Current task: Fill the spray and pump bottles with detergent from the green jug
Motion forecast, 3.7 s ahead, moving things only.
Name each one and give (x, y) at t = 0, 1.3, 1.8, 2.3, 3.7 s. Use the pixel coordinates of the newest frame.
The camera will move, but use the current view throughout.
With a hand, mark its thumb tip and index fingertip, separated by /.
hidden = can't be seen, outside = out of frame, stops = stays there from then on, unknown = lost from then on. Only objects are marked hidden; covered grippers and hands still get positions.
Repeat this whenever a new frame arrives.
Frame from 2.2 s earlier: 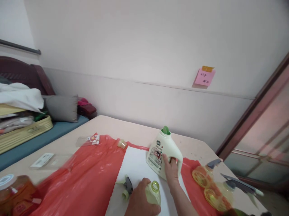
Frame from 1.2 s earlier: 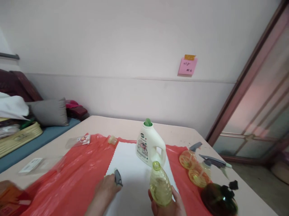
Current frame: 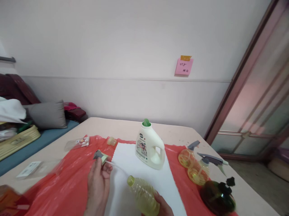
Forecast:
gray and green trigger spray head with tube: (100, 157) (123, 162) stops
left hand: (102, 158)/(104, 156) (126, 167)/(126, 159) (127, 167)/(127, 161) (128, 168)/(127, 161) (127, 168)/(128, 164)
right hand: (151, 189)/(147, 187) (154, 190)/(143, 183) (156, 187)/(148, 182) (158, 189)/(148, 187) (158, 193)/(148, 188)

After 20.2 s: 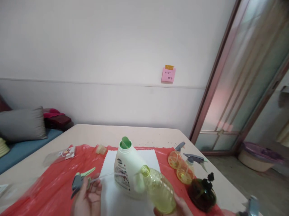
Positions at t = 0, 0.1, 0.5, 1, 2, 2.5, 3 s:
ribbed yellow spray bottle: hidden (162, 180) (151, 152) (144, 144) (134, 128) (134, 129) (149, 153)
gray and green trigger spray head with tube: (79, 182) (85, 180) (90, 177) (92, 177) stops
left hand: (89, 177)/(91, 176) (94, 176)/(96, 175) (98, 175)/(98, 174) (101, 175)/(100, 174) stops

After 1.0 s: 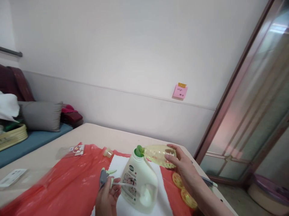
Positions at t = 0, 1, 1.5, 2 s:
ribbed yellow spray bottle: (160, 155) (153, 139) (153, 139) (163, 165)
right hand: (166, 151)/(167, 145) (153, 135)/(158, 126) (154, 137)/(158, 126) (173, 165)/(173, 157)

